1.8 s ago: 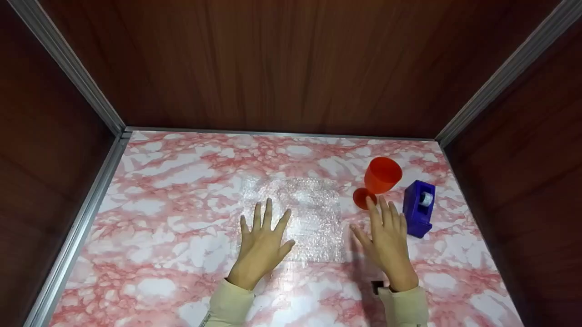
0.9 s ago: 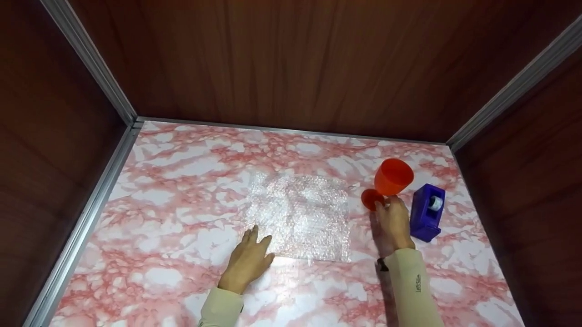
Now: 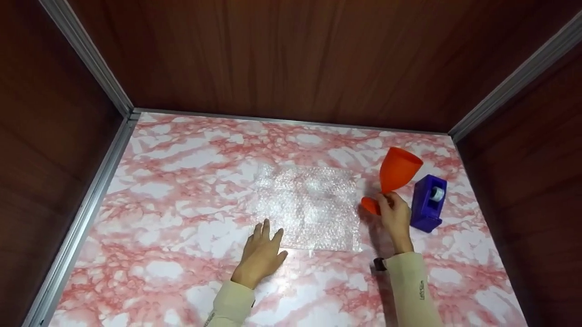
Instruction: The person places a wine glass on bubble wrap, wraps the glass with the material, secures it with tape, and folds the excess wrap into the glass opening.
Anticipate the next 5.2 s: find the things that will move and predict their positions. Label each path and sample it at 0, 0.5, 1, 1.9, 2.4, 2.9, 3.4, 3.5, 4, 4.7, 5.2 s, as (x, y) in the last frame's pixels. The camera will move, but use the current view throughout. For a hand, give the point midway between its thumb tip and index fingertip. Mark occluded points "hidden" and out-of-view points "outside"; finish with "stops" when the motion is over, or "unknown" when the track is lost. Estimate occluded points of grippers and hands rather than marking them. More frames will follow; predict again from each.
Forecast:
orange plastic wine glass: (395, 178) (371, 188) (318, 192) (282, 195) (283, 194) (284, 193) (285, 194) (286, 194) (288, 194) (292, 194) (294, 194)
clear bubble wrap sheet: (309, 207) (309, 207) (309, 207) (309, 207) (309, 207) (309, 207) (312, 201) (313, 201) (315, 202) (319, 203) (321, 203)
left hand: (289, 238) (304, 243) (294, 246) (264, 212) (279, 182) (282, 183) (284, 183) (284, 183) (287, 182) (293, 182) (294, 181)
right hand: (384, 194) (361, 208) (318, 214) (286, 215) (287, 215) (287, 215) (294, 195) (293, 196) (295, 196) (301, 196) (302, 196)

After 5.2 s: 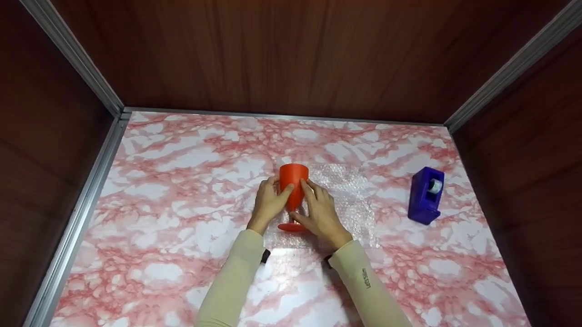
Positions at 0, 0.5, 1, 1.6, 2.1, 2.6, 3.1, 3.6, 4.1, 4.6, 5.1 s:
orange plastic wine glass: (293, 192) (297, 192) (301, 192) (302, 193) (301, 193) (303, 193) (300, 194) (301, 194) stops
left hand: (291, 178) (287, 179) (293, 179) (296, 177) (295, 178) (298, 177) (297, 178) (299, 177) (302, 178) stops
right hand: (301, 193) (306, 191) (309, 192) (311, 191) (311, 189) (313, 188) (310, 191) (307, 190) (304, 191) (305, 190) (312, 190)

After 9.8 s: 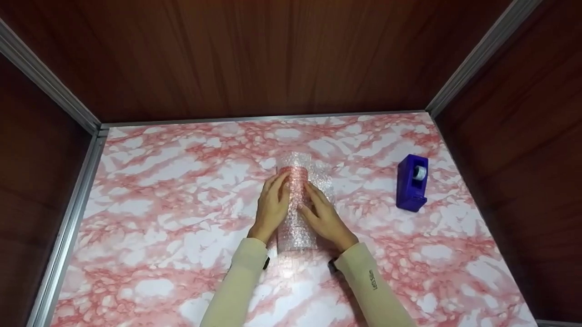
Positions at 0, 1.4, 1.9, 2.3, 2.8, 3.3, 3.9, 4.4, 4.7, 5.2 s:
orange plastic wine glass: (295, 194) (296, 194) (298, 194) (301, 193) (303, 193) (306, 194) (309, 194) stops
clear bubble wrap sheet: (300, 203) (298, 203) (300, 202) (301, 202) (304, 202) (307, 201) (310, 201) stops
left hand: (292, 176) (293, 179) (296, 180) (298, 181) (306, 182) (312, 182) (318, 182) stops
right hand: (307, 190) (311, 189) (313, 191) (314, 188) (316, 188) (319, 188) (324, 190) (326, 189) stops

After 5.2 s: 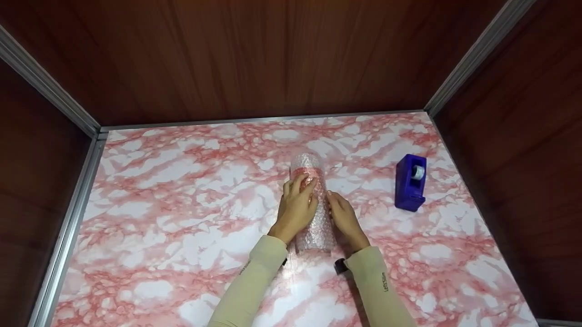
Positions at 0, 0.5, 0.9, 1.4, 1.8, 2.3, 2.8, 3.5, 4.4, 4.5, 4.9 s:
left hand: (320, 184) (318, 183) (315, 183) (308, 184) (304, 186) (301, 188) (299, 190) (298, 194) (312, 185) stops
right hand: (328, 192) (326, 192) (327, 189) (324, 190) (324, 190) (322, 191) (320, 193) (315, 195) stops

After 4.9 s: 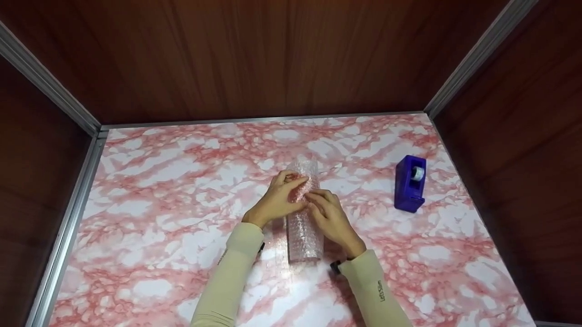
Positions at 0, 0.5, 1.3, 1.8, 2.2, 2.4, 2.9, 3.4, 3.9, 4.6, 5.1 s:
strip of clear tape: hidden hidden hidden hidden hidden hidden (417, 190) (421, 187) (421, 190) (420, 199) (418, 204)
right hand: (312, 196) (312, 195) (373, 183) (413, 185) (423, 187) (423, 188) (424, 189) (428, 186) (428, 189) (432, 200) (431, 205)

